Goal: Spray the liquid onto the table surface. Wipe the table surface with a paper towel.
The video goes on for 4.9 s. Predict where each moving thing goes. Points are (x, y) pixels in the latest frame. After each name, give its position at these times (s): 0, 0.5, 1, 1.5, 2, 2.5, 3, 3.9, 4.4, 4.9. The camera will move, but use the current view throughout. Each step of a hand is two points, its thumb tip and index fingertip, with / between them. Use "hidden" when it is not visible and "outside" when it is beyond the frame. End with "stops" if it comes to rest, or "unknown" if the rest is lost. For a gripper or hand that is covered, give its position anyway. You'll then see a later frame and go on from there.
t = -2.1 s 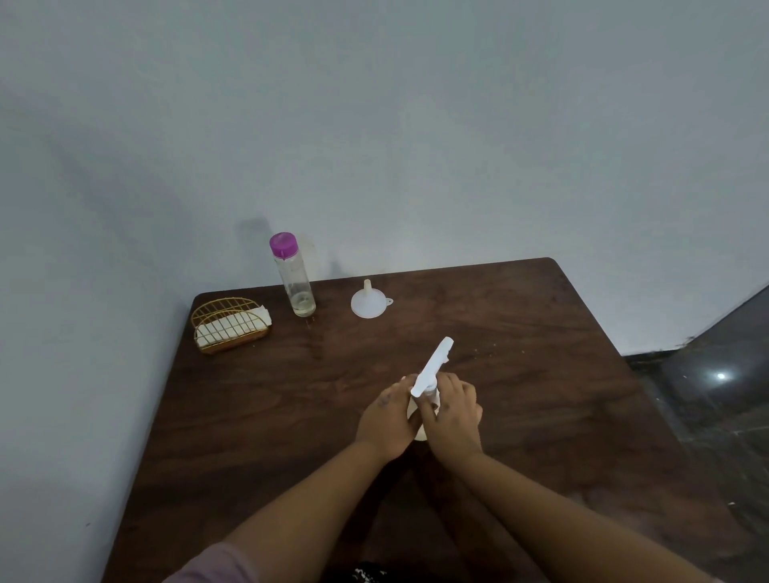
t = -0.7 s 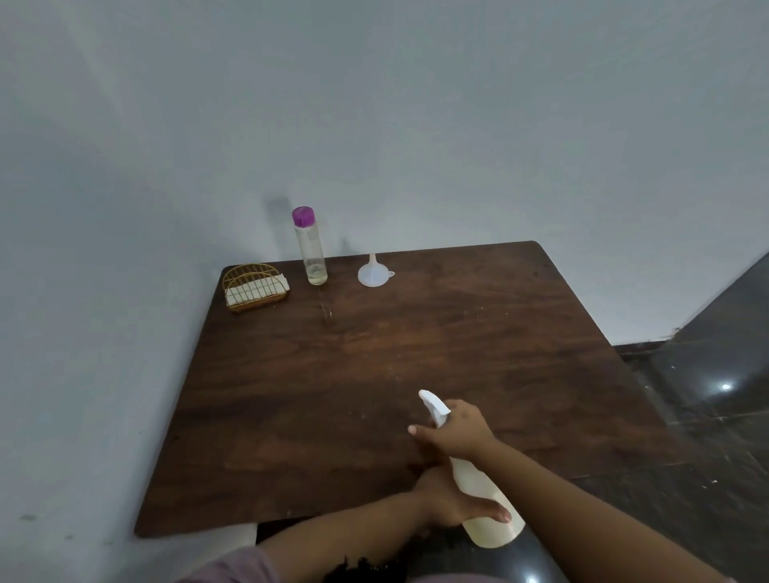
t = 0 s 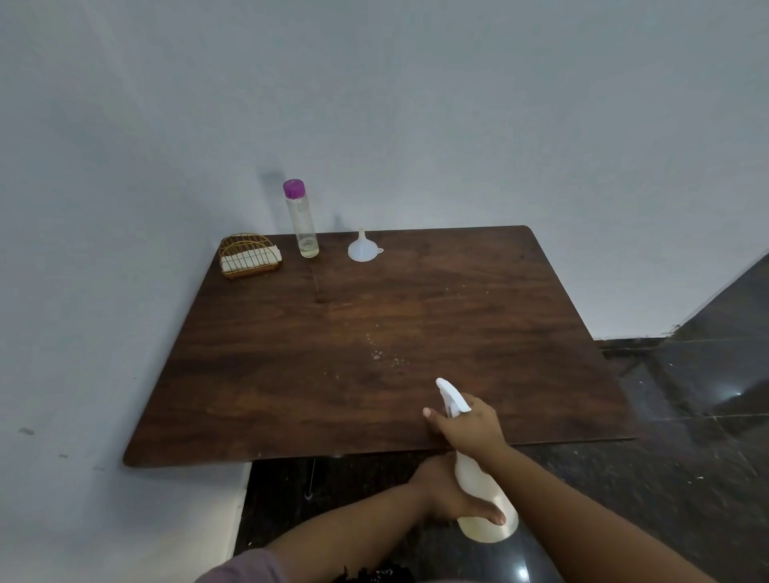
white spray bottle with trigger nozzle: (475, 475) (505, 497) (526, 498) (496, 456) (437, 318) (421, 235) stops
left hand: (508, 519)/(487, 467) (539, 547)/(518, 487) (557, 553)/(537, 494) (536, 505)/(512, 442) (447, 352)/(433, 314) (429, 260)/(409, 226) (409, 244)/(395, 218) (281, 303)/(246, 288) (282, 317)/(245, 301) (281, 317)/(244, 300)
right hand: (427, 408)/(447, 413) (462, 419)/(480, 422) (475, 424)/(499, 436) (445, 404)/(463, 378) (415, 307)/(426, 289) (408, 233)/(418, 226) (418, 225)/(432, 217) (294, 248)/(286, 245) (283, 258)/(274, 254) (277, 255)/(273, 254)

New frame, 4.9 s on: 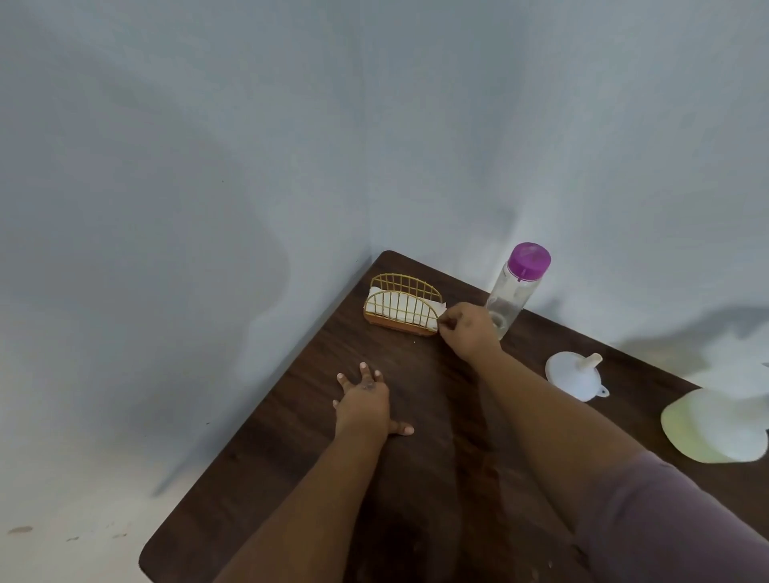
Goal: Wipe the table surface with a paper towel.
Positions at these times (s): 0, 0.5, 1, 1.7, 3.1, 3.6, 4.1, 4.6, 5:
white paper towel: hidden hidden (417, 310) (436, 304) outside outside outside outside outside
left hand: (408, 430)/(373, 366) (409, 430)/(373, 365) (408, 430)/(373, 366) (409, 428)/(372, 365) outside/(387, 553) outside/(384, 555) outside/(392, 564) outside outside
right hand: (443, 322)/(439, 315) (437, 318)/(433, 312) (433, 317)/(431, 309) (453, 289)/(465, 282) outside/(547, 543) outside outside outside outside

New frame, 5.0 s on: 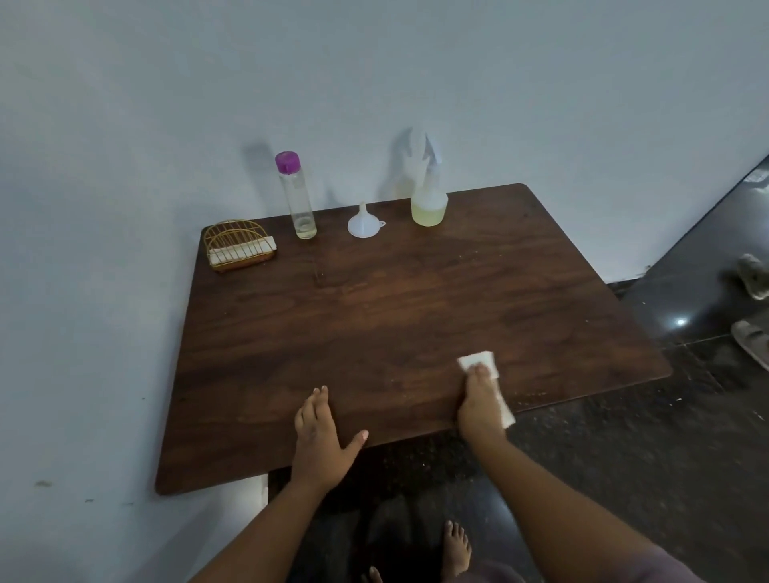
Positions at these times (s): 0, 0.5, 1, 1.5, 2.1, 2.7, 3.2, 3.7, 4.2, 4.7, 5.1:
white paper towel: (488, 379) (391, 415) (544, 378) (403, 430) (367, 461) (380, 412) (406, 349) (462, 250) (469, 236) (443, 263) (368, 384)
left hand: (363, 430)/(322, 387) (311, 435)/(295, 393) (378, 422)/(369, 382) (372, 420)/(361, 383) (364, 414)/(359, 382) (365, 367)/(355, 350) (402, 302)/(391, 289) (394, 280)/(380, 273) (381, 287)/(368, 283) (353, 295)/(340, 293) (349, 320)/(341, 316)
right hand: (467, 394)/(466, 374) (407, 406)/(391, 404) (546, 392)/(559, 383) (416, 434)/(400, 407) (372, 456)/(366, 445) (389, 408)/(380, 399) (408, 343)/(404, 346) (460, 265)/(462, 248) (468, 247)/(463, 237) (458, 276)/(443, 266) (389, 386)/(362, 385)

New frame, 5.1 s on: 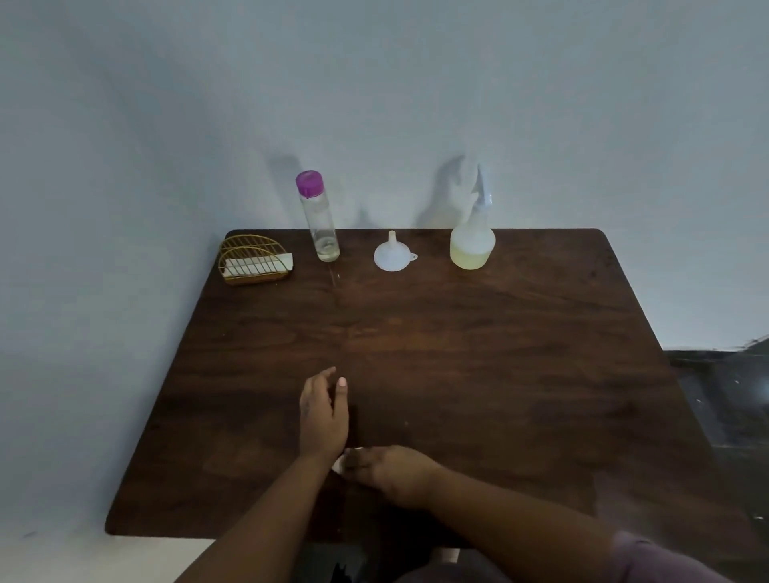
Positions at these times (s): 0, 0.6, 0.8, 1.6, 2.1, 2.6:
white paper towel: (344, 463) (308, 517) (388, 438) (440, 513) (629, 416) (719, 365)
left hand: (338, 381)/(334, 370) (288, 450)/(287, 436) (280, 469)/(280, 452) (388, 469)/(385, 447) (587, 412)/(577, 386) (670, 335)/(661, 313)
right hand: (366, 474)/(339, 459) (317, 532)/(308, 516) (379, 456)/(392, 463) (447, 502)/(440, 506) (631, 413)/(632, 414) (736, 364)/(726, 359)

